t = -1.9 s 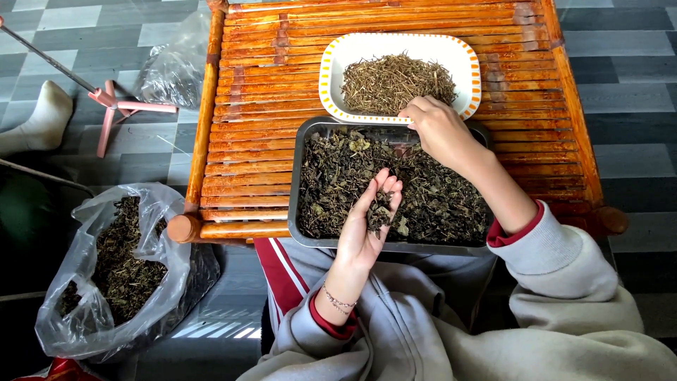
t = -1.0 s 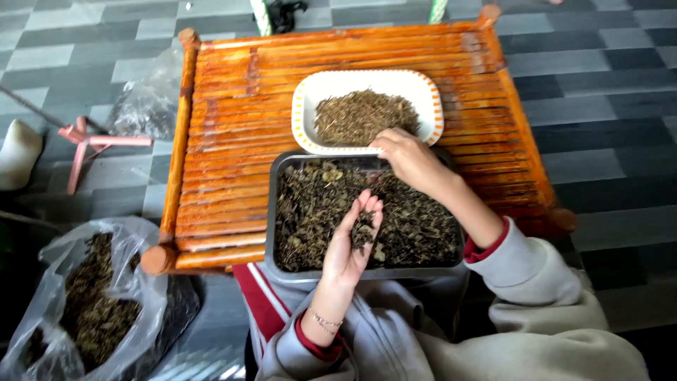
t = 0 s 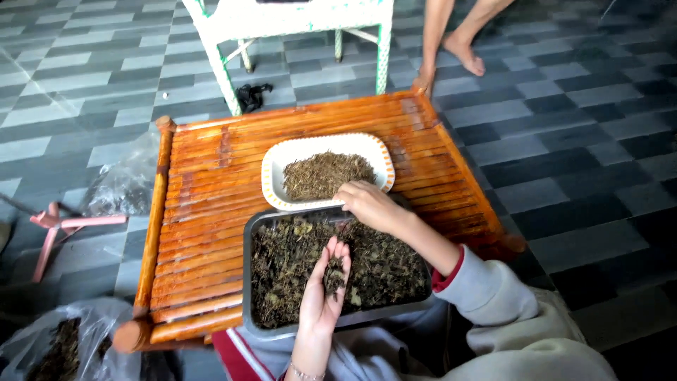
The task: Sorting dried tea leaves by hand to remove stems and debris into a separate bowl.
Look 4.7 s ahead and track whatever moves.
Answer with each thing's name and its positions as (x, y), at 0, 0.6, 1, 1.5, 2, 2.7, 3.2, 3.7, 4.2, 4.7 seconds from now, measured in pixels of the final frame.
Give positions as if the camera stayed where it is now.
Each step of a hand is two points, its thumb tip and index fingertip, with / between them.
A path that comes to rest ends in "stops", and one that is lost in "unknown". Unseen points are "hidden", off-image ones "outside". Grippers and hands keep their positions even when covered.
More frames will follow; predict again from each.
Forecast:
handful of dried tea leaves: (334, 277) (322, 273) (323, 267) (329, 276) (331, 280) (331, 281) (334, 283) (323, 271) (318, 265) (319, 266)
left hand: (325, 250)/(334, 237) (309, 246)/(324, 231) (308, 245)/(327, 223) (319, 247)/(339, 244) (306, 243)/(346, 246) (308, 245)/(342, 248) (314, 251)/(343, 249) (314, 246)/(333, 230) (304, 245)/(322, 221) (303, 243)/(325, 219)
right hand: (348, 202)/(338, 201) (347, 226)/(341, 205) (334, 278)/(329, 265) (326, 260)/(313, 250) (320, 267)/(311, 257) (322, 267)/(325, 264) (323, 264)/(325, 260) (337, 234)/(335, 228) (350, 163)/(359, 163) (326, 263)/(317, 257)

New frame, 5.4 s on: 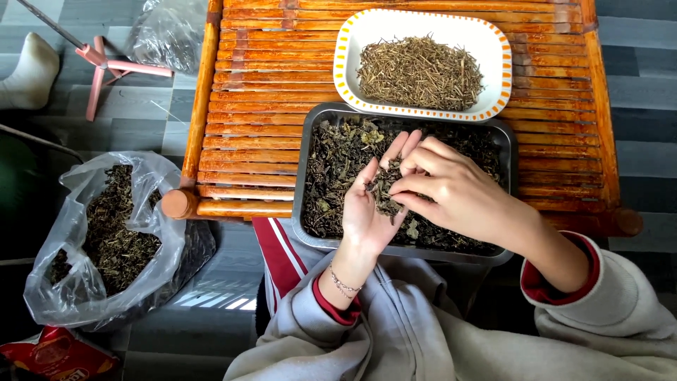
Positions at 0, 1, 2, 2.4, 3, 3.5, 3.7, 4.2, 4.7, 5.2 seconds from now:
handful of dried tea leaves: (385, 188) (383, 186) (386, 190) (382, 185) (391, 194) (389, 193) (387, 192) (391, 202) (392, 192) (384, 192)
left hand: (378, 158)/(407, 133) (371, 159)/(392, 133) (380, 162)/(402, 139) (370, 157)/(397, 131) (384, 161)/(417, 143) (380, 161)/(412, 140) (378, 160)/(410, 138) (384, 165)/(403, 165) (377, 157)/(413, 137) (369, 155)/(406, 136)
right hand: (394, 196)/(391, 189) (410, 166)/(404, 161) (432, 107)/(429, 105) (441, 104)/(440, 97) (416, 188)/(408, 174) (446, 84)/(446, 78) (433, 105)/(432, 99) (392, 190)/(394, 182) (432, 100)/(429, 101) (405, 204)/(398, 196)

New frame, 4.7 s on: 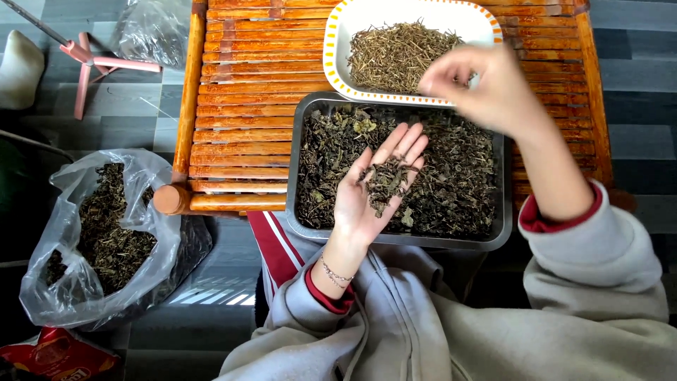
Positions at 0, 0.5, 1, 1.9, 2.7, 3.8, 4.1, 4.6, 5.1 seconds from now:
left hand: (370, 147)/(407, 126) (363, 145)/(399, 125) (366, 145)/(399, 123) (366, 145)/(401, 124) (371, 151)/(405, 129) (371, 157)/(397, 137) (373, 154)/(403, 131) (369, 150)/(402, 124) (369, 151)/(400, 123)
right hand: (425, 87)/(422, 88) (399, 193)/(393, 186) (398, 185)/(392, 178) (391, 196)/(395, 191) (395, 191)/(395, 188) (409, 145)/(408, 140) (416, 141)/(419, 135) (451, 54)/(455, 53) (393, 186)/(390, 181)

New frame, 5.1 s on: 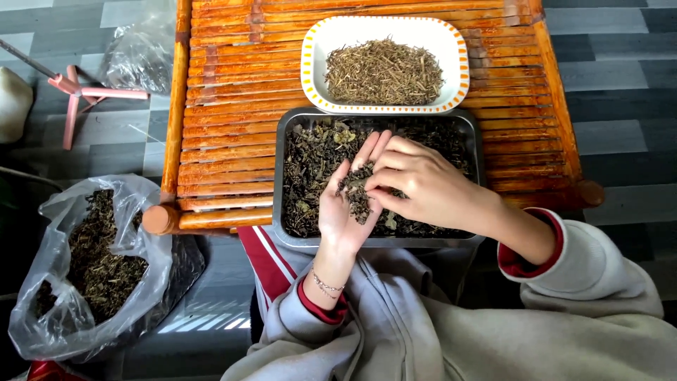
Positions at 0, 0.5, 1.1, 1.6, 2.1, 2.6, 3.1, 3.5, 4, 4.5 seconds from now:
handful of dried tea leaves: (358, 193) (364, 189) (360, 197) (362, 200) (361, 199) (361, 211) (351, 200) (350, 198) (358, 188) (351, 185)
left hand: (347, 161)/(374, 133) (352, 146)/(377, 137) (359, 164)/(386, 140) (362, 165)/(384, 139) (357, 164)/(385, 137) (363, 164)/(381, 137) (354, 166)/(351, 162) (354, 163)/(351, 159) (349, 159)/(362, 144) (338, 154)/(361, 127)
right hand: (371, 192)/(368, 187) (365, 188)/(371, 184) (376, 186)/(377, 184) (375, 182)/(373, 184) (374, 183)/(373, 181) (358, 184)/(361, 180) (371, 158)/(366, 150) (364, 163)/(365, 156) (397, 121)/(401, 116) (413, 67)/(415, 68)

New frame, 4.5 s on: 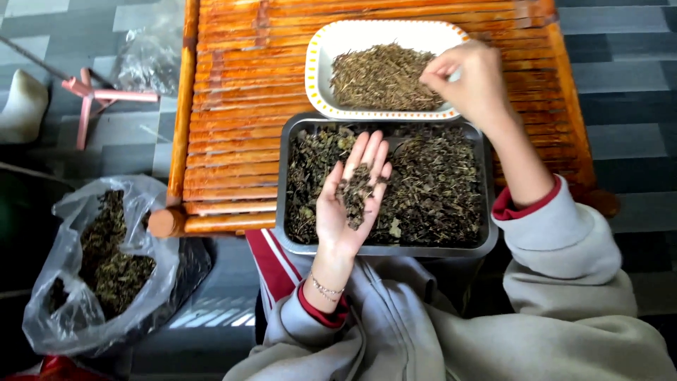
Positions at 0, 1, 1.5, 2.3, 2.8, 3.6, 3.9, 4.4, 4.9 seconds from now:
right hand: (421, 73)/(424, 74) (373, 192)/(375, 197) (405, 93)/(398, 87) (365, 190)/(358, 186) (377, 160)/(373, 155) (371, 196)/(367, 191) (366, 195)/(366, 188) (383, 174)/(379, 169) (412, 89)/(405, 83)

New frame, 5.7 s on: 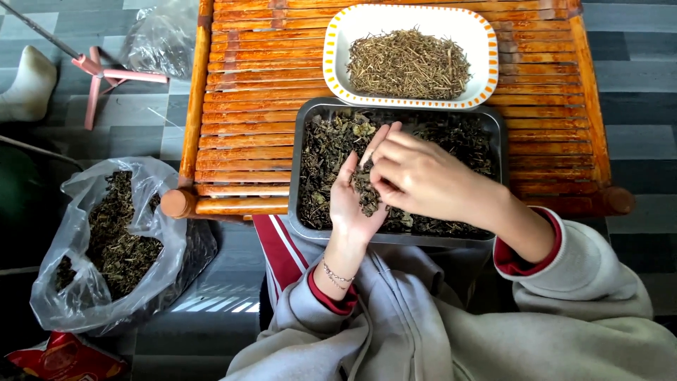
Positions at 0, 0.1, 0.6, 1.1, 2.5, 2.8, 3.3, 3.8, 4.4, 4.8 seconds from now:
handful of dried tea leaves: (366, 188) (368, 184) (373, 180) (374, 184) (371, 183) (372, 182) (371, 175) (370, 172) (373, 164) (364, 169)
right hand: (377, 184)/(376, 180) (385, 179)/(384, 175) (435, 83)/(430, 75) (398, 189)/(384, 179) (411, 113)/(410, 111) (428, 91)/(421, 73) (374, 209)/(369, 192) (386, 172)/(375, 158) (378, 201)/(376, 192) (373, 201)/(370, 198)

